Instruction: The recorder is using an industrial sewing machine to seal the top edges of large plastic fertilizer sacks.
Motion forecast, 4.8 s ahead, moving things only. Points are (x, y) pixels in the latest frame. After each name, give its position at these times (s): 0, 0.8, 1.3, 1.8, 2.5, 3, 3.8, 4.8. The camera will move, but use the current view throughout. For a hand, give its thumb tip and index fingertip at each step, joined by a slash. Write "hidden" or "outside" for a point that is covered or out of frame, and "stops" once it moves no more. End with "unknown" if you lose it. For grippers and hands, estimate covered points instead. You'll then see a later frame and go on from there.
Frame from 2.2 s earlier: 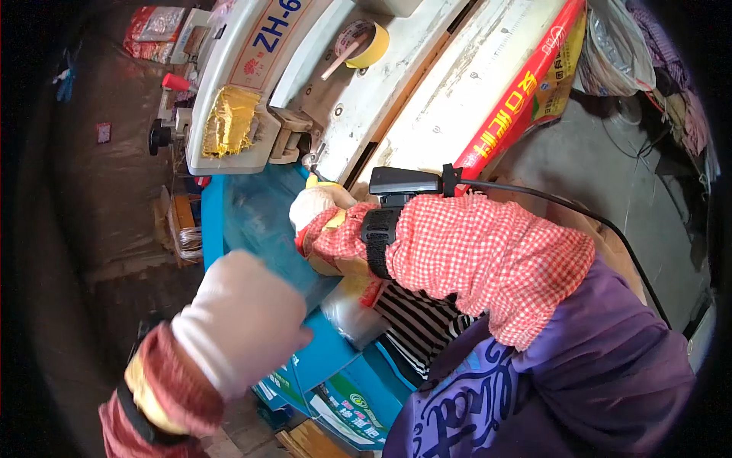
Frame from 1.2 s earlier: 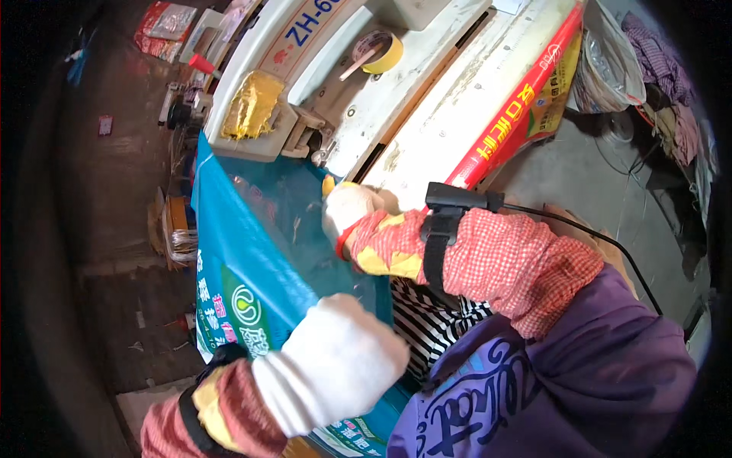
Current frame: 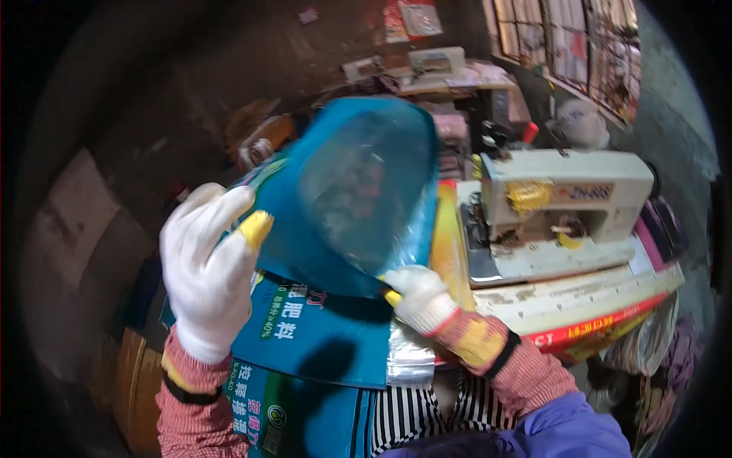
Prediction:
teal fertilizer sack with clear liner: (332, 200) (281, 238) (294, 339) (260, 326) (320, 353) (288, 378) (267, 429) (238, 405)
left hand: (252, 240)/(259, 222) (180, 266)/(171, 235) (197, 346)/(195, 339) (375, 255)/(367, 260) (328, 306)/(326, 297) outside outside (359, 392)/(352, 383)
right hand: (389, 291)/(385, 281) (510, 265)/(511, 248) (386, 405)/(371, 396) (371, 351)/(361, 345) (406, 320)/(402, 303) (414, 339)/(411, 314) (355, 371)/(357, 361) (438, 417)/(421, 410)

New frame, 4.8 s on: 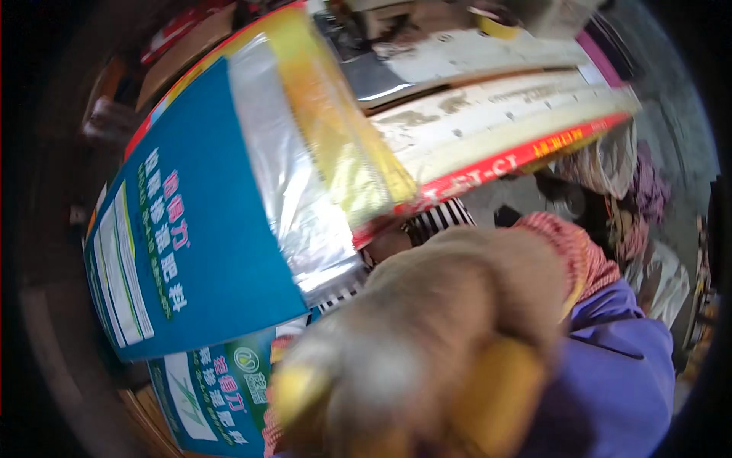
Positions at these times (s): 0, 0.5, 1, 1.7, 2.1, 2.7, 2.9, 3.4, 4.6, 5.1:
teal fertilizer sack with clear liner: (183, 235) (183, 235) (170, 228) (167, 236) (161, 238) (175, 240) (179, 259) (204, 289) (227, 228) (234, 236)
left hand: (307, 289)/(295, 282) (342, 302)/(342, 274) (274, 208)/(270, 207) (234, 208)/(247, 205) (129, 270)/(131, 264) (179, 406)/(172, 397) (332, 399)/(338, 394) (211, 109)/(217, 74) outside outside

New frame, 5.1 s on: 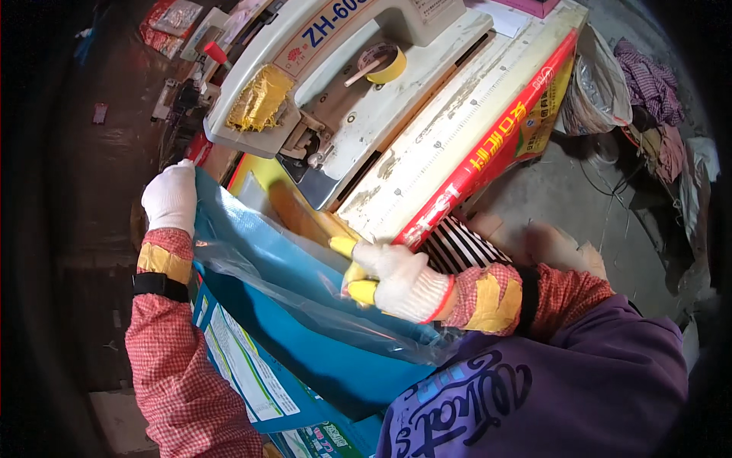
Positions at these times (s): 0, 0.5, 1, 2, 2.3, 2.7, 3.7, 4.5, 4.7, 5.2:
teal fertilizer sack with clear liner: (295, 321) (287, 326) (347, 283) (333, 268) (280, 251) (312, 270) (270, 236) (238, 228) (254, 228) (269, 232)
left hand: (182, 172)/(182, 173) (177, 160)/(177, 162) (278, 172)/(282, 157) (270, 161)/(270, 158) (211, 133)/(212, 119) (318, 203)/(323, 183) (385, 365)/(366, 365) (358, 310)/(342, 308) (252, 292)/(242, 291) (268, 253)/(237, 242)
right hand: (351, 279)/(339, 252) (300, 310)/(299, 303) (434, 268)/(425, 258) (392, 249)/(414, 253) (311, 197)/(320, 192) (312, 198)/(307, 193) (362, 315)/(355, 315) (331, 207)/(338, 206) (330, 215)/(338, 212) (319, 202)/(321, 204)

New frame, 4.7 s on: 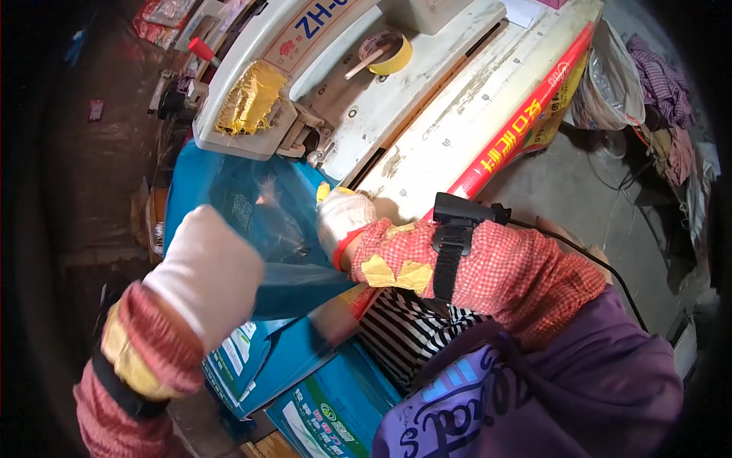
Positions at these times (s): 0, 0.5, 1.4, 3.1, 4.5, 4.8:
teal fertilizer sack with clear liner: (254, 229) (269, 232) (273, 255) (203, 247) (283, 322) (306, 335)
left hand: (253, 303)/(243, 301) (268, 264)/(235, 253) (343, 380)/(336, 382) (267, 331)/(263, 335) (243, 379)/(233, 370) (256, 381)/(247, 374)
right hand: (333, 209)/(342, 206) (321, 194)/(324, 196) (328, 193)/(319, 202) (300, 197)/(281, 177) (350, 345)/(338, 337) (284, 362)/(248, 355)

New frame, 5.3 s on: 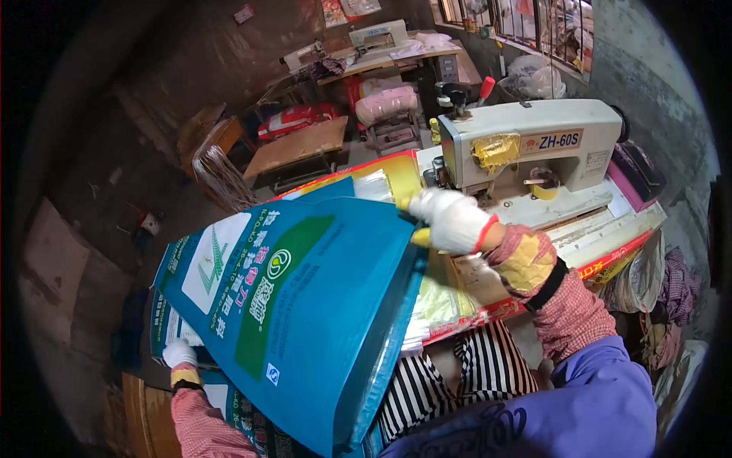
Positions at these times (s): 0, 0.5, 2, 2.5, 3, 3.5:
teal fertilizer sack with clear liner: (300, 303) (311, 298) (326, 369) outside outside (377, 436)
left hand: (186, 337)/(185, 340) (339, 225)/(337, 217) (336, 447)/(320, 431) outside outside (323, 456)/outside
right hand: (418, 231)/(407, 204) (403, 247)/(404, 234) (440, 293)/(426, 267) (379, 329)/(366, 313) (349, 357)/(350, 347) (378, 381)/(379, 374)

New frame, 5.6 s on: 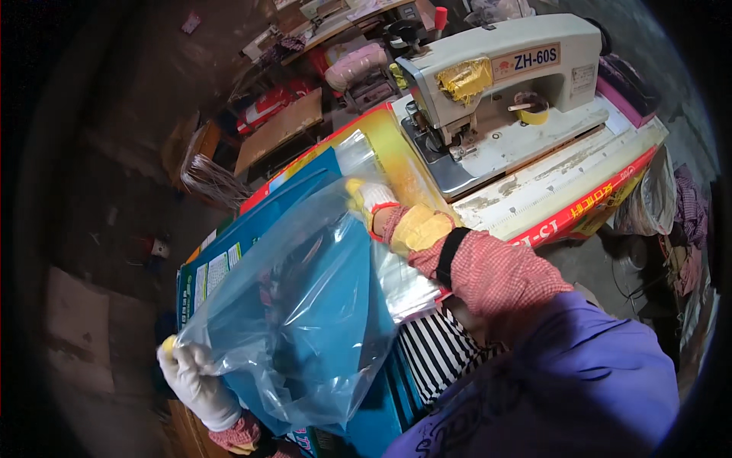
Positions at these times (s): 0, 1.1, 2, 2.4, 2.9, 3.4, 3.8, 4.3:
teal fertilizer sack with clear liner: (280, 292) (278, 348) (305, 286) (311, 296) (318, 297) (375, 327) (400, 316) (403, 315)
left hand: (180, 352)/(185, 346) (328, 272)/(331, 266) (291, 85)/(286, 88) (317, 87)/(312, 89) (328, 91)/(319, 94) (390, 148)/(393, 140) (396, 144)/(405, 135) (411, 167)/(417, 164)
right hand: (350, 181)/(344, 187) (317, 349)/(315, 320) (447, 338)/(447, 332) (481, 226)/(484, 196) (438, 268)/(438, 273) (491, 286)/(481, 271) (508, 267)/(506, 255) (518, 284)/(525, 295)

